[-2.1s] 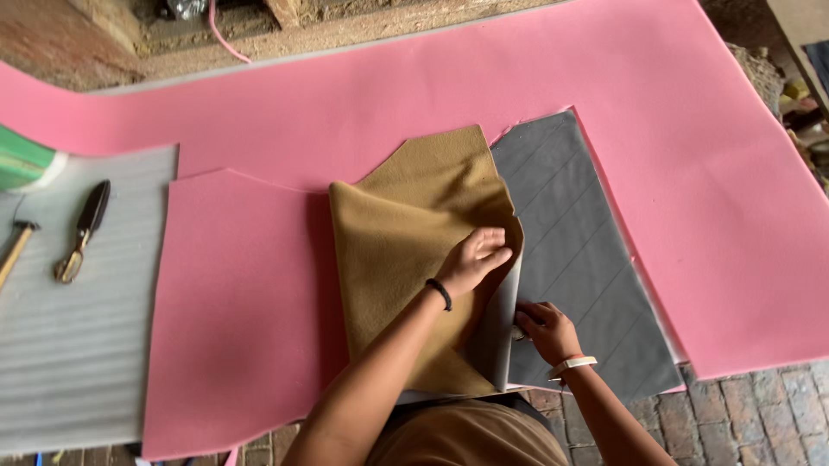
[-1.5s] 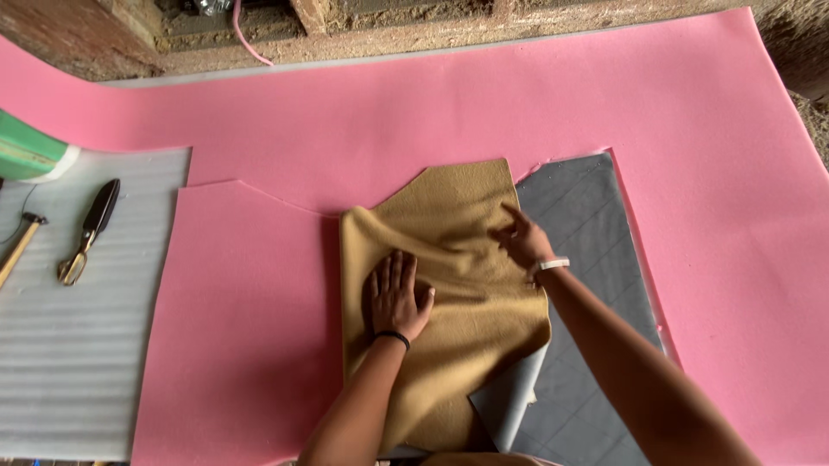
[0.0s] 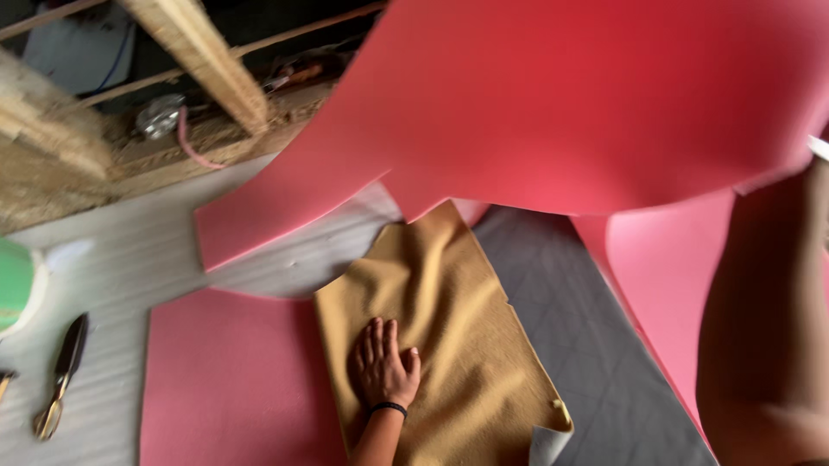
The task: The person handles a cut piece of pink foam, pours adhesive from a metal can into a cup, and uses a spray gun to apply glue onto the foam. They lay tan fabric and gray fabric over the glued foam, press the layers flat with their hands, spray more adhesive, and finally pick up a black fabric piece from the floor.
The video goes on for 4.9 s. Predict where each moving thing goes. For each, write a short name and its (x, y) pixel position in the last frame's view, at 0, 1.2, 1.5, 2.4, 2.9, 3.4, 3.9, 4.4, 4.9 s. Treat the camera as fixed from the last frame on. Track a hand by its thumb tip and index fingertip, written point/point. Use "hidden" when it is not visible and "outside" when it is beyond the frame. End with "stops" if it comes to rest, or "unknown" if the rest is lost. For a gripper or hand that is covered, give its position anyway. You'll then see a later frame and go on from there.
large pink foam sheet: (596, 110) outside outside outside outside hidden hidden hidden hidden
left hand: (412, 347)/(389, 318) (539, 399)/(516, 341) outside outside outside outside unknown
right hand: (799, 7)/(778, 41) outside outside outside outside unknown

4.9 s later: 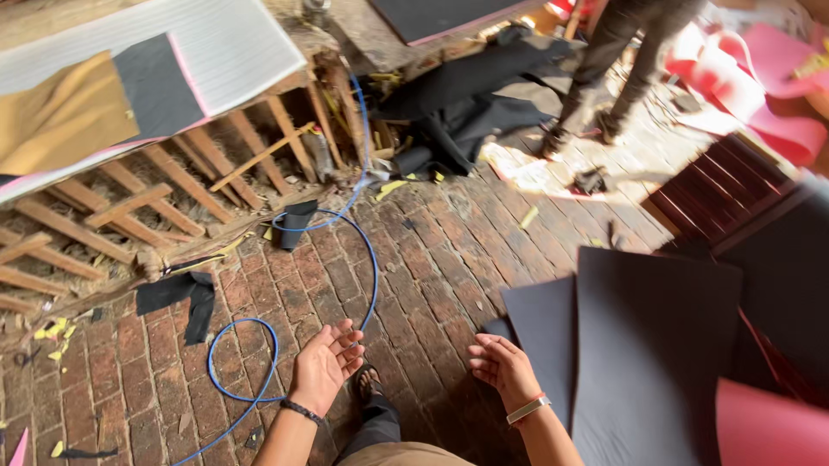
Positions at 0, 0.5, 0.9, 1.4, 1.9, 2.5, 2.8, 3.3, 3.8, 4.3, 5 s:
metal spray gun with cup: hidden (316, 8) (316, 8) (316, 8) (315, 6) outside outside (162, 86) (138, 142) (142, 139) (228, 194)
round metal cup lid: hidden outside outside outside outside (247, 14) (206, 27) (111, 57) (85, 132) (84, 96) (144, 141)
blue air hose: (373, 291) (373, 291) (373, 291) (373, 291) (373, 291) (373, 291) (373, 291) (174, 151) (243, 179) (236, 164) (241, 243)
left hand: (328, 328)/(350, 325) (275, 244)/(289, 242) (273, 194)/(286, 193) (196, 67)/(220, 46) (175, 16)/outside (227, 45)/(235, 46) (299, 44)/(290, 58) (249, 107)/(238, 116) (131, 83)/(72, 93) (114, 91)/(65, 137) (156, 145)/(141, 189)
right hand: (492, 340)/(482, 338) (444, 246)/(436, 249) (435, 164)/(430, 166) (349, 45)/(351, 50) (326, 32)/(302, 3) outside outside (231, 107)/(186, 76) (197, 140)/(163, 139) (200, 160)/(164, 164) (243, 181)/(236, 184)

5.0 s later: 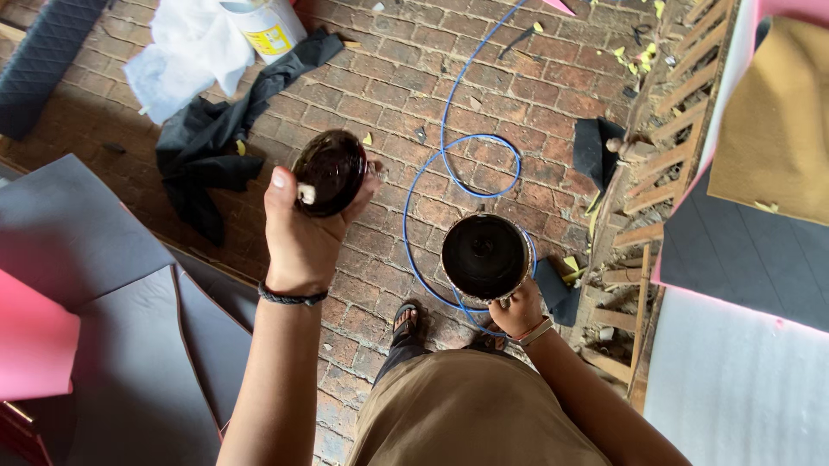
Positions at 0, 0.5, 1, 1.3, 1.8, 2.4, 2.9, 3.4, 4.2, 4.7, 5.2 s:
metal spray gun with cup: (487, 261) (675, 341) outside outside (527, 106) outside outside outside outside outside outside
round metal cup lid: (329, 172) (488, 250) (716, 413) hidden hidden hidden hidden hidden hidden hidden hidden
white fluffy batting: (201, 32) (201, 32) (201, 32) (201, 32) (201, 32) (201, 32) (201, 32) (201, 32) (149, 39) (201, 99) (201, 99)
blue air hose: (408, 227) (462, 199) (565, 233) (559, 223) (435, 116) (358, 55) outside outside outside outside outside
left hand: (278, 173)/(345, 146) (462, 224)/(508, 251) (708, 379)/(686, 404) (590, 317)/(584, 325) (328, 257)/(339, 255) (266, 164)/(278, 163) (225, 86)/(239, 89) (238, 21)/(246, 32) outside (265, 18)/(261, 21) (266, 19)/(257, 23)
right hand: (490, 287)/(488, 277) (576, 341)/(598, 333) outside (661, 420)/(675, 417) (508, 184)/(512, 172) (388, 20)/(392, 7) outside (303, 6)/outside (307, 30)/(319, 23) (309, 30)/(316, 22) (322, 34)/(327, 28)

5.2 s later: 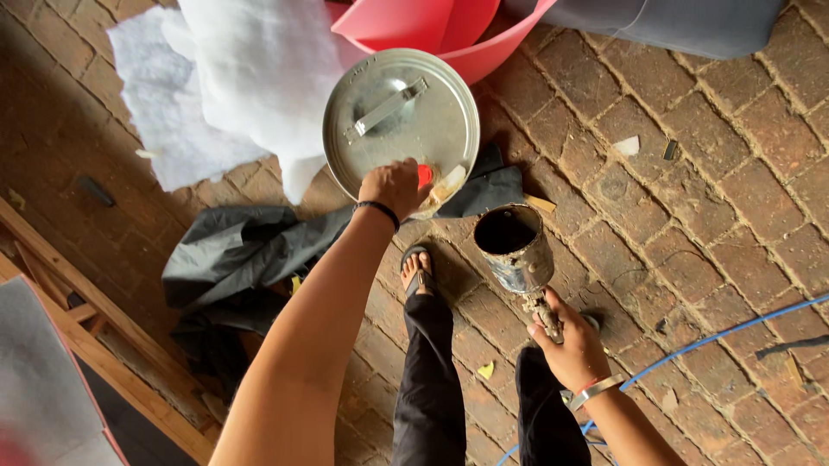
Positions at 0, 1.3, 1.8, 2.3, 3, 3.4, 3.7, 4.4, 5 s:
metal spray gun with cup: (516, 255) (464, 249) (520, 295) (561, 321) (543, 313) (539, 313) (539, 313) (514, 310) (488, 217)
metal adhesive can: (400, 129) (407, 158) (450, 199) (465, 228) (452, 237) (450, 238) (455, 240) (439, 232) (369, 163)
small red cap: (424, 175) (433, 129) (512, 227) (591, 302) (575, 314) (572, 322) (580, 326) (506, 277) (389, 165)
blue air hose: (693, 346) (652, 344) (715, 346) (680, 367) (661, 375) (653, 380) (656, 379) (664, 385) (684, 350)
left hand: (431, 186)/(407, 174) (434, 136)/(419, 145) (490, 226)/(483, 231) (568, 304)/(564, 300) (537, 316)/(531, 305) (533, 321)/(525, 307) (540, 324)/(531, 308) (464, 270)/(457, 271) (382, 164)/(371, 152)
right hand: (533, 325)/(546, 288) (495, 312)/(499, 269) (553, 351)/(553, 310) (578, 355)/(578, 320) (561, 353)/(562, 318) (559, 354)/(563, 321) (559, 356)/(562, 324) (539, 349)/(544, 321) (506, 263)/(520, 236)

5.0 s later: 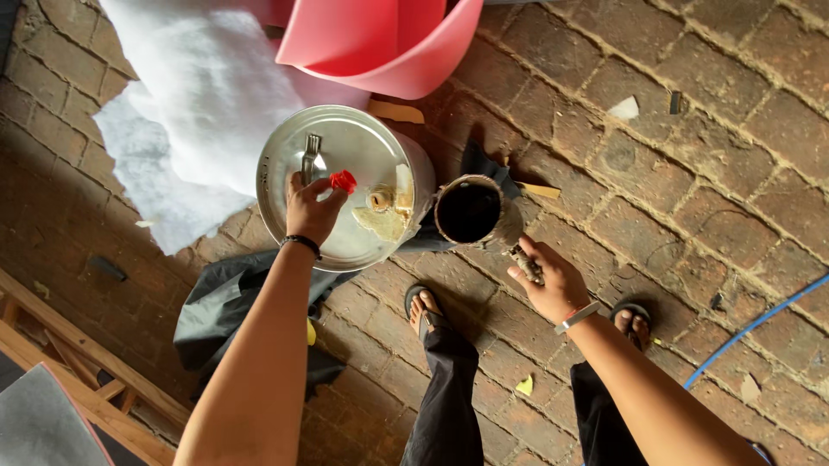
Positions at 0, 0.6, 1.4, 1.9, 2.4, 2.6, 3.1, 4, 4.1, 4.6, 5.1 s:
metal spray gun with cup: (479, 217) (522, 204) outside hidden hidden hidden outside outside outside outside outside
metal adhesive can: (343, 188) (360, 191) stops
small red cap: (343, 183) (370, 201) (368, 217) stops
blue air hose: (745, 330) (742, 316) outside outside hidden hidden outside outside outside outside outside
left hand: (352, 185)/(340, 176) (366, 209)/(364, 203) (577, 315)/(577, 291) unknown
right hand: (509, 264)/(519, 232) (529, 266)/(536, 239) outside unknown

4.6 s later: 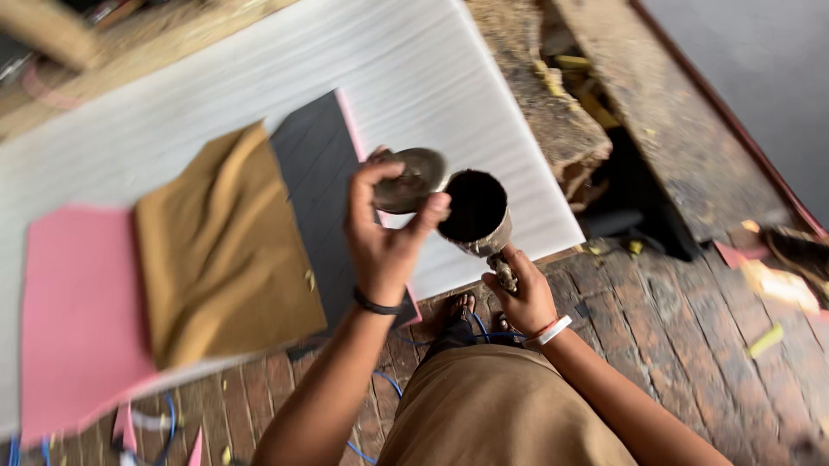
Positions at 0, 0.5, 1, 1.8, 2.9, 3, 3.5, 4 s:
metal spray gun with cup: (477, 220) (416, 287) (386, 393) outside outside (63, 460) outside (94, 265)
round metal cup lid: (407, 180) (390, 281) (333, 431) outside outside (13, 416) outside (65, 228)
blue air hose: (389, 382) outside outside outside outside outside outside outside
left hand: (445, 203)/(401, 170) (450, 301)/(373, 273) (321, 461)/(208, 423) outside outside outside outside outside
right hand: (486, 277)/(496, 242) (447, 330)/(438, 287) (437, 421)/(411, 381) outside outside outside/(118, 455) (47, 332)/(42, 313) (152, 308)/(150, 299)

